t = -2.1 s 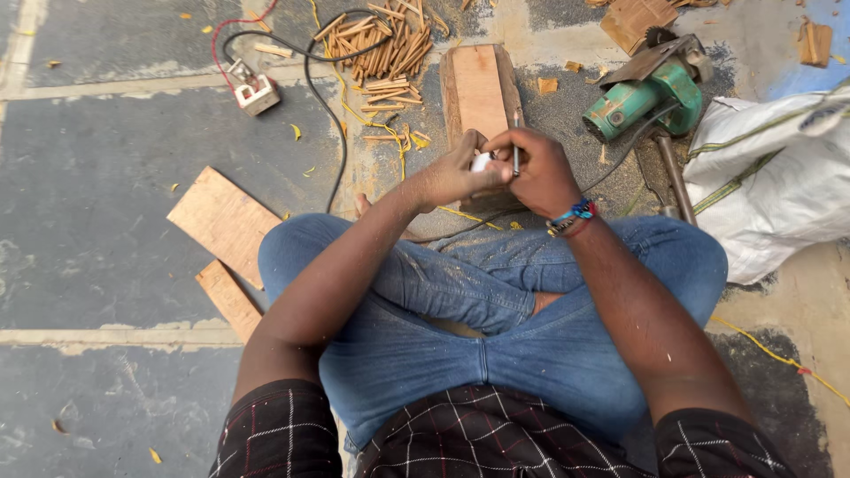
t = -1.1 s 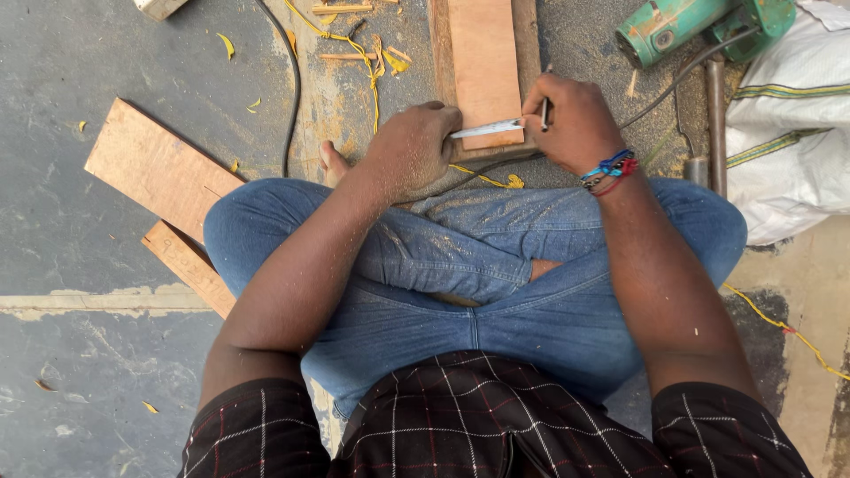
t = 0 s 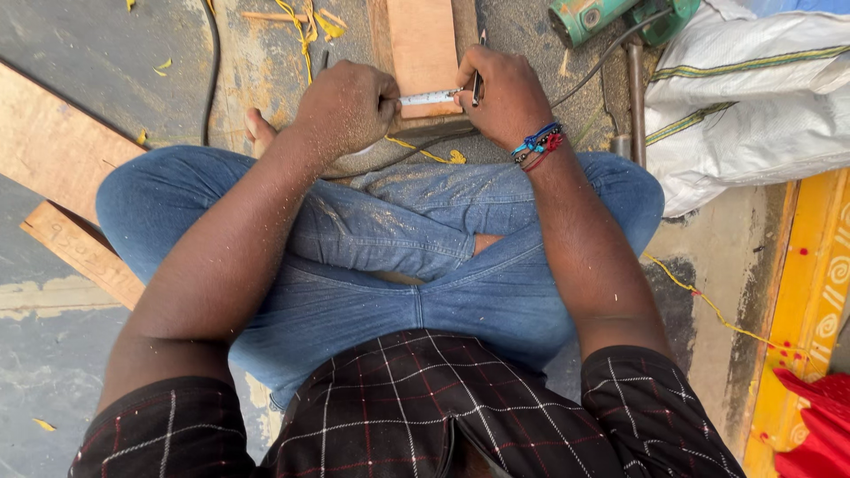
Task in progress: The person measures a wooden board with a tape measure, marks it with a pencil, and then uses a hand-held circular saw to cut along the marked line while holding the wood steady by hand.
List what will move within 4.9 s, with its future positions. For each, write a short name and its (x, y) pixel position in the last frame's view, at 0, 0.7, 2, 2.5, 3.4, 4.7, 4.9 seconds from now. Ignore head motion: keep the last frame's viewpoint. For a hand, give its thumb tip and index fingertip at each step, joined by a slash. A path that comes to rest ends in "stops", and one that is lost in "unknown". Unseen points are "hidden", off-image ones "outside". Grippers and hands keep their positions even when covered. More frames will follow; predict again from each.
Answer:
plywood board with black marking on one side: (424, 46) (424, 46) outside (446, 13) (446, 13) outside outside
white and blue tape measure: (365, 122) (368, 117) (374, 113) (398, 111) (490, 121) (552, 124) (552, 124)
pencil: (478, 72) (501, 52) hidden (516, 63) hidden hidden hidden
left hand: (392, 104)/(390, 101) (391, 99)/(388, 102) (384, 56)/(393, 62) (390, 55)/(396, 50) (437, 65)/(444, 67) (468, 113)/(481, 78) (455, 73)/(433, 34)
right hand: (453, 97)/(466, 82) (484, 46)/(476, 47) (483, 76)/(500, 59) (476, 87)/(506, 83) (459, 119)/(469, 93) (547, 37)/(550, 28) (550, 38)/(552, 31)

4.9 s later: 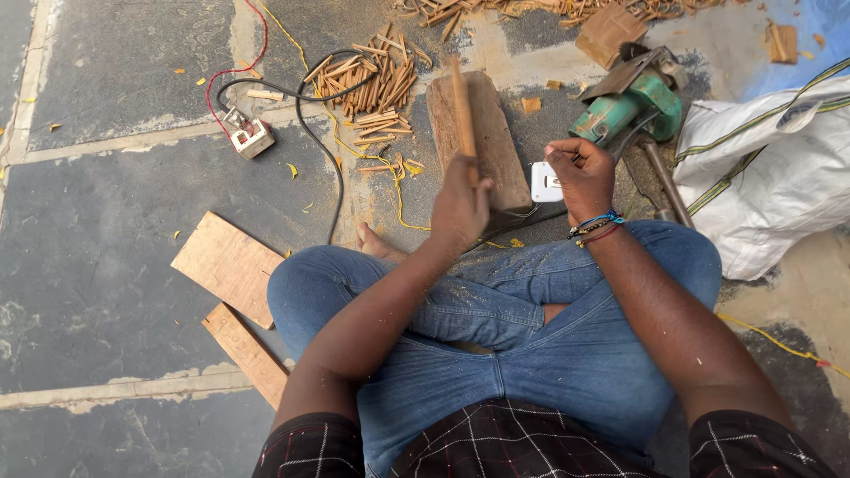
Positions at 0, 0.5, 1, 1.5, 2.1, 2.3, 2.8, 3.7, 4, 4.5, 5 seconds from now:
plywood board with black marking on one side: (464, 119) (465, 132) (465, 132) (456, 131) (450, 130) (441, 125) stops
white and blue tape measure: (547, 182) (547, 182) (462, 190) (436, 164) (439, 199) (437, 202) (433, 200) (448, 192) (432, 174) (442, 152) (466, 161)
pencil: hidden (569, 154) (544, 152) (498, 167) (504, 168) (487, 183) (492, 173) (490, 173) (506, 165) (498, 160) (500, 141)
left hand: (486, 182)/(469, 161) (488, 177)/(475, 156) (472, 163)/(471, 170) (447, 163)/(434, 160) (453, 182)/(442, 179) (451, 184)/(442, 183) (447, 181)/(434, 179) (470, 220)/(461, 173) (458, 200)/(448, 190) (465, 174)/(452, 164) (463, 178)/(460, 174)
right hand: (548, 152)/(549, 149) (528, 166)/(531, 159) (498, 174)/(511, 149) (481, 201)/(477, 174) (472, 208)/(475, 169) (456, 209)/(457, 176) (482, 167)/(474, 160) (464, 204)/(461, 191) (473, 188)/(476, 181) (459, 193)/(466, 170) (476, 189)/(474, 165)

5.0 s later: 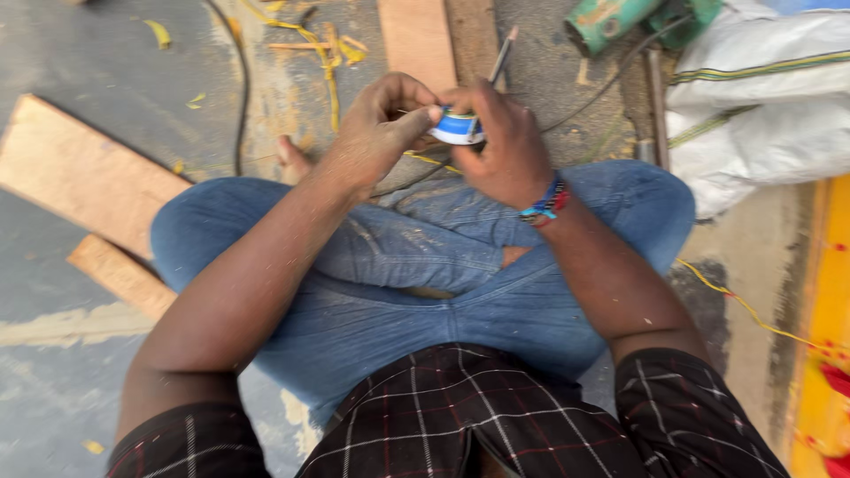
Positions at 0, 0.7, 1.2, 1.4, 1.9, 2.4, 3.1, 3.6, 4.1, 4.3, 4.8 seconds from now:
white and blue tape measure: (456, 127) (481, 117) (478, 117) (482, 116) (454, 126) (432, 128) (357, 118) (380, 145) (377, 147) (373, 159) (370, 162)
pencil: (499, 64) (513, 69) (508, 64) (514, 64) (517, 87) (502, 112) (513, 71) (504, 72) stops
left hand: (435, 110)/(430, 101) (394, 119)/(372, 107) (405, 125)/(384, 118) (406, 105)/(381, 108) (446, 130)/(446, 103) (456, 148)/(421, 110) (374, 128)/(358, 101) (402, 133)/(401, 130) stops
right hand: (453, 133)/(456, 100) (493, 125)/(490, 99) (486, 130)/(485, 104) (479, 127)/(486, 102) (425, 142)/(467, 106) (468, 126)/(469, 111) (476, 102)/(478, 99) (469, 107)/(473, 102) (466, 109)/(473, 101) stops

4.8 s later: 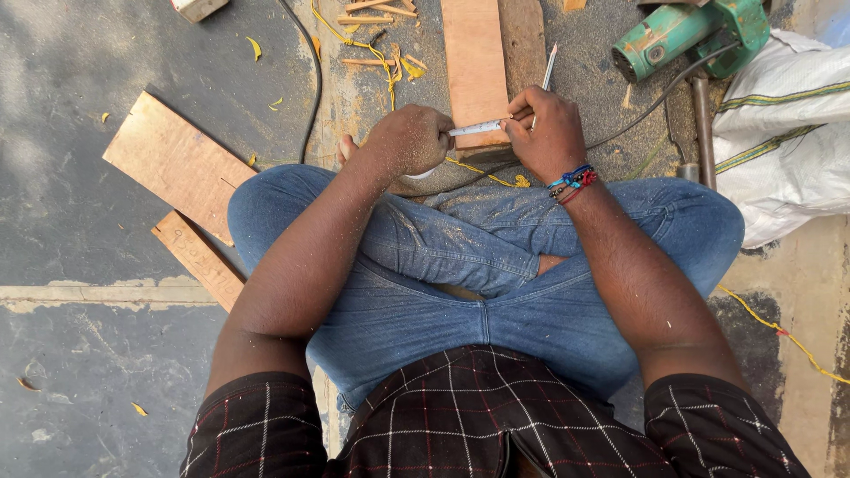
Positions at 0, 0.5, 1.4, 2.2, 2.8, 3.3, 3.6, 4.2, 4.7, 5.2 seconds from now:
pencil: (545, 84) (544, 85) (566, 119) (518, 140) (512, 140) stops
right hand: (505, 122)/(516, 113) (504, 124)/(515, 114) (542, 96)/(516, 91) (499, 137)/(502, 134) (494, 139)/(498, 137) stops

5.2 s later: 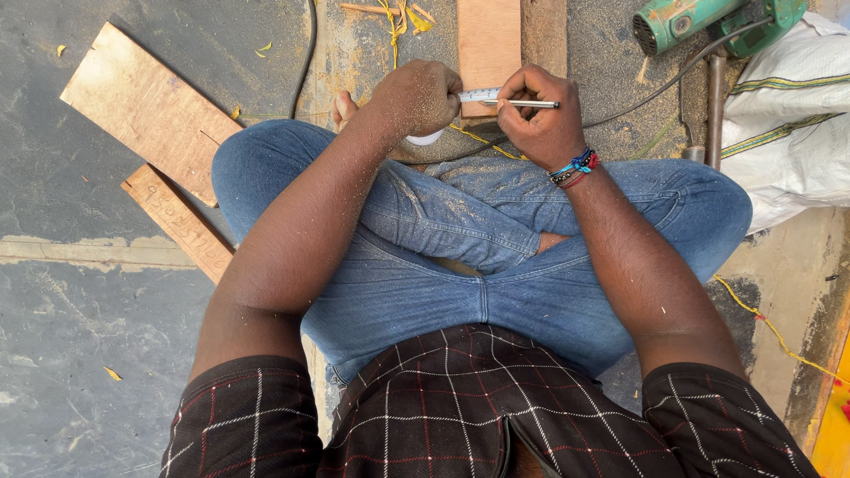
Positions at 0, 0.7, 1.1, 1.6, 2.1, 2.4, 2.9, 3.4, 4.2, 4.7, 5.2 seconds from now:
plywood board with black marking on one side: (489, 44) (489, 44) (489, 44) (489, 44) (489, 44) (489, 44) (489, 44) outside (641, 8) (627, 79) outside
white and blue tape measure: (424, 133) (424, 132) (424, 133) (424, 132) (423, 67) outside outside outside outside (448, 15) (469, 95)
pencil: (521, 104) (522, 102) (521, 101) (528, 101) (534, 83) (485, 84) (481, 100) (498, 92) hidden hidden hidden
left hand: (452, 102)/(457, 95) (454, 102)/(456, 95) (454, 103)/(457, 95) (455, 103)/(457, 98) (447, 43)/(445, 47) outside outside outside outside outside (535, 67)/(519, 71)
right hand: (504, 101)/(506, 101) (505, 99)/(507, 101) (504, 100)/(507, 100) (511, 95)/(513, 98) (512, 78)/(510, 67) (463, 122)/(464, 80) (461, 127)/(463, 92) (492, 108)/(483, 56) (667, 75)/(674, 41) (784, 23)/(785, 17) outside

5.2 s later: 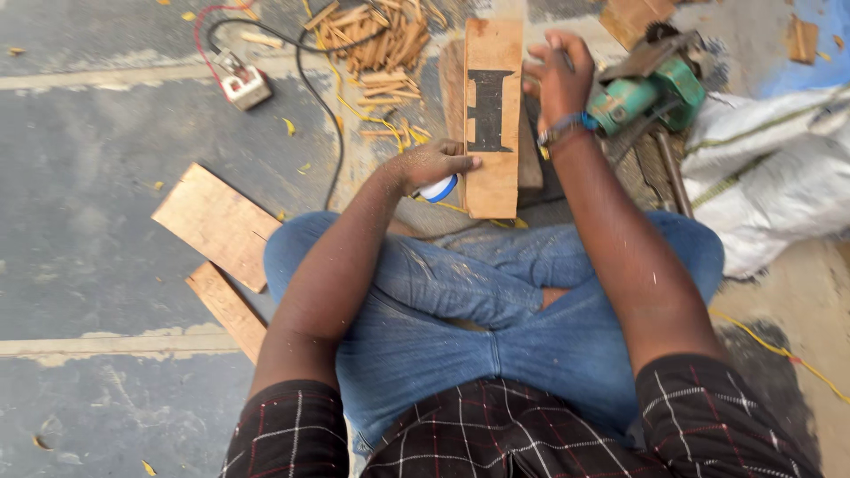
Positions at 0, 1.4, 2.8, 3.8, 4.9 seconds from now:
plywood board with black marking on one side: (493, 117) (449, 97) stops
white and blue tape measure: (438, 187) (452, 148) (412, 160) (435, 151) (454, 152)
green circular saw: (647, 88) (647, 88) (642, 68) (484, 173) (483, 200)
left hand: (481, 162)/(474, 169) (474, 140)/(472, 124) (431, 125)/(423, 138) (445, 126)/(440, 130) (453, 132)/(452, 131)
right hand: (552, 48)/(549, 46) (511, 84)/(474, 73) (702, 62)/(692, 46) (515, 181)/(517, 174) (508, 213)/(509, 207)

